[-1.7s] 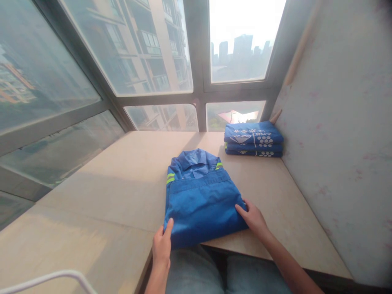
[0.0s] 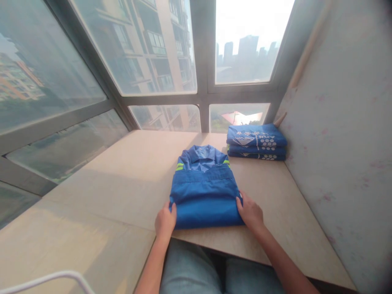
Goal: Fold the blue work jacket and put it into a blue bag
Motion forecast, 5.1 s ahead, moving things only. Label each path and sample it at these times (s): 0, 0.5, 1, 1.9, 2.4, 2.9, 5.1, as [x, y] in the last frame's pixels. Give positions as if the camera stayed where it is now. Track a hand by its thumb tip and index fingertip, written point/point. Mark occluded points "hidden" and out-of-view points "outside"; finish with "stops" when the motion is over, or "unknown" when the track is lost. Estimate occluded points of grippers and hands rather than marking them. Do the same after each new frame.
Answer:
blue work jacket: [205, 189] [205, 190] [205, 190] [213, 215] [203, 205] [206, 173] [251, 149]
left hand: [174, 203]/[171, 202] [192, 181]/[193, 173] [194, 181]/[195, 173] [199, 209]/[208, 198] [197, 207]/[203, 194] [176, 168]/[184, 171] [218, 163]/[213, 154]
right hand: [238, 198]/[239, 192] [215, 185]/[214, 174] [215, 185]/[214, 174] [220, 252]/[209, 243] [217, 224]/[213, 222] [211, 148]/[214, 142] [303, 156]/[309, 140]

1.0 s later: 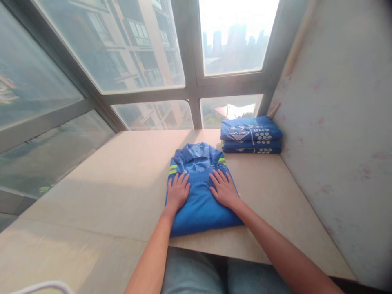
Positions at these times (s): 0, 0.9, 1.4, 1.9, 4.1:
blue work jacket: [201, 193] [211, 221] [198, 214] [201, 175] [247, 148]
left hand: [189, 184]/[189, 175] [195, 216]/[205, 202] [193, 215]/[198, 199] [168, 172]/[177, 175] [212, 166]/[206, 157]
right hand: [211, 187]/[210, 175] [221, 262]/[208, 253] [215, 237]/[210, 235] [205, 147]/[207, 141] [304, 153]/[309, 134]

